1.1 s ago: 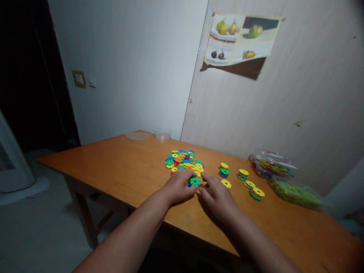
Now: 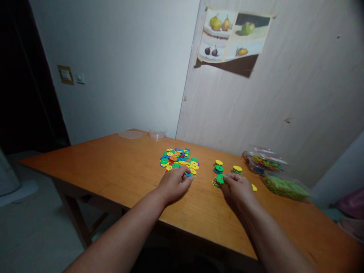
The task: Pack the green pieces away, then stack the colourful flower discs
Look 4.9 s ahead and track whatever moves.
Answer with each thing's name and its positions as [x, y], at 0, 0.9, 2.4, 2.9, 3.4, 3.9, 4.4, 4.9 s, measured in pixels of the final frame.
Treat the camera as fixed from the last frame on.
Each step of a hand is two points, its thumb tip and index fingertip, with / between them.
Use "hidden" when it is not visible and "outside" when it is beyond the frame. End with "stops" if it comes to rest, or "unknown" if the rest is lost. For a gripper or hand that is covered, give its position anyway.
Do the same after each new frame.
blue flower disc: hidden hidden hidden [188, 178] [190, 181] [204, 185] [202, 182] [203, 180]
left hand: [192, 179]/[191, 177] [192, 179]/[189, 182] [187, 173]/[186, 178] [167, 147]/[166, 145] [183, 151]/[183, 153] [187, 162]/[187, 164] [188, 178]/[187, 175] [188, 175]/[187, 174]
right hand: [223, 175]/[224, 179] [221, 179]/[225, 176] [218, 188]/[216, 190] [193, 183]/[191, 178] [191, 184]/[189, 177] [204, 188]/[205, 185] [201, 184]/[200, 183] [201, 184]/[199, 183]

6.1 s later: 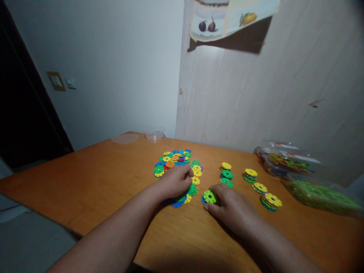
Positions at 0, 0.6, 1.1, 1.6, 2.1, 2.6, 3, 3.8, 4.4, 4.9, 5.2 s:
green flower disc: [192, 190] [193, 188] [207, 190] [207, 199] [205, 199] hidden hidden hidden hidden hidden hidden
light blue flower disc: hidden hidden hidden [192, 192] [199, 192] [206, 192] [208, 199] [205, 196] [207, 198] stops
green flower disc: hidden hidden hidden hidden [193, 192] [193, 192] [198, 204] [198, 207] [197, 208] [197, 207] [197, 204]
left hand: [191, 180]/[193, 180] [196, 196]/[196, 188] [206, 191]/[202, 183] [192, 184]/[192, 182] [192, 186]/[187, 190] [205, 184]/[203, 179] [197, 210]/[197, 199] [198, 214]/[195, 206] [199, 217]/[195, 204] [198, 218]/[196, 203] [195, 211]/[197, 201]
right hand: [208, 204]/[212, 199] [203, 202]/[205, 190] [204, 196]/[202, 185] [207, 204]/[206, 196] [207, 197]/[207, 187] [206, 198]/[204, 188] [209, 203]/[212, 199] [199, 214]/[196, 206] [208, 205]/[205, 197] stops

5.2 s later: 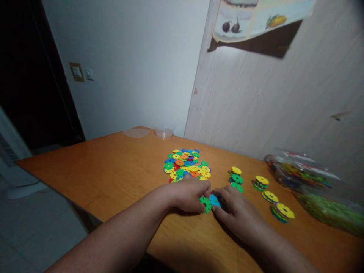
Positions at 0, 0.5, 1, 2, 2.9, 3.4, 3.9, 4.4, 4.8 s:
green flower disc: [206, 204] [211, 197] [215, 203] [216, 203] hidden hidden hidden hidden hidden
green flower disc: hidden hidden [188, 197] [201, 192] [216, 202] [239, 211] [251, 203] [250, 198] [252, 199]
left hand: [204, 211]/[206, 201] [210, 199]/[210, 190] [202, 182]/[200, 179] [204, 189]/[202, 184] [203, 176]/[201, 175] [203, 171]/[200, 174] [211, 190]/[210, 193] [209, 189]/[208, 192] [208, 183]/[207, 185]
right hand: [216, 206]/[213, 200] [213, 208]/[211, 193] [214, 210]/[217, 204] [209, 208]/[210, 189] [213, 206]/[218, 207] [235, 212]/[243, 217] [245, 201]/[256, 212] [247, 200]/[255, 205] [221, 205]/[226, 208]

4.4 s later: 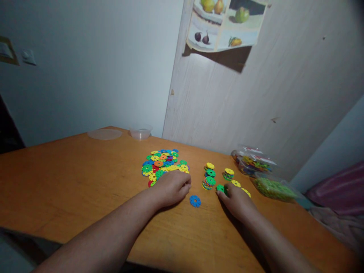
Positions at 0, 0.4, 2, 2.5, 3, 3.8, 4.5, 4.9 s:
blue flower disc: [195, 201] [194, 200] hidden [221, 186] stops
blue flower disc: hidden hidden hidden [170, 199] [173, 198] [194, 198] stops
blue flower disc: hidden hidden hidden [167, 199] [167, 199] [167, 199] [170, 197] [188, 196]
left hand: [188, 186]/[187, 189] [187, 181]/[186, 184] [181, 174]/[180, 176] [164, 160]/[163, 163] [163, 167]/[162, 168] [169, 200]/[170, 190] [170, 204]/[170, 195] [193, 191]/[186, 186]
right hand: [219, 191]/[225, 194] [199, 200]/[203, 201] unknown

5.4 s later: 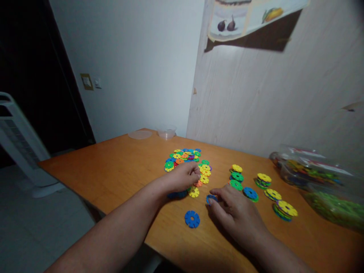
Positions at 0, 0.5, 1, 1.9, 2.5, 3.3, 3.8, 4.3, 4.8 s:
blue flower disc: [192, 219] [195, 223] [223, 187] [212, 200] [209, 201] hidden hidden hidden hidden
yellow flower disc: [194, 192] [194, 192] [194, 192] [198, 190] [214, 196] [213, 199] [215, 200] hidden hidden
light blue flower disc: hidden hidden hidden hidden hidden [183, 186] [206, 194] [212, 199] [213, 199]
left hand: [199, 179]/[198, 179] [193, 191]/[195, 186] [195, 199]/[194, 190] [196, 190]/[200, 187] [200, 180]/[200, 175] [182, 188]/[184, 183] [210, 192]/[205, 182] unknown
right hand: [213, 202]/[210, 198] [198, 227]/[199, 218] [219, 190]/[216, 190] [216, 195]/[215, 198] [212, 201]/[212, 195] [211, 202]/[214, 196] [209, 201]/[208, 191] [215, 204]/[216, 198] [213, 200]/[215, 195]

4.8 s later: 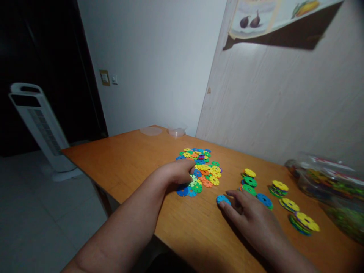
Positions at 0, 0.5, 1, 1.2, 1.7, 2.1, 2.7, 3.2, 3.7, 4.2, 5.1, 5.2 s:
lime green flower disc: [192, 180] [220, 195] [224, 201] [224, 201] [224, 202] [227, 206] [229, 208] [244, 216] [266, 214] [265, 212] [265, 194] [267, 194]
green flower disc: [197, 188] [199, 188] [201, 187] [201, 187] [202, 187] [205, 187] [211, 188] [215, 198] stops
left hand: [189, 183]/[192, 177] [220, 192]/[215, 184] [201, 196]/[201, 187] [201, 193]/[200, 188] [202, 191]/[201, 188] [203, 186]/[204, 187] [210, 181]/[213, 185] [214, 192]/[216, 196] stops
right hand: [224, 202]/[225, 198] [219, 203]/[219, 191] [223, 205]/[227, 210] [223, 205]/[227, 209] [222, 204]/[228, 208] [227, 209]/[234, 212] [229, 211]/[235, 215] [242, 217]/[250, 222] [261, 212]/[271, 222] [262, 216]/[270, 221] [262, 197]/[269, 201] [266, 197]/[270, 199]

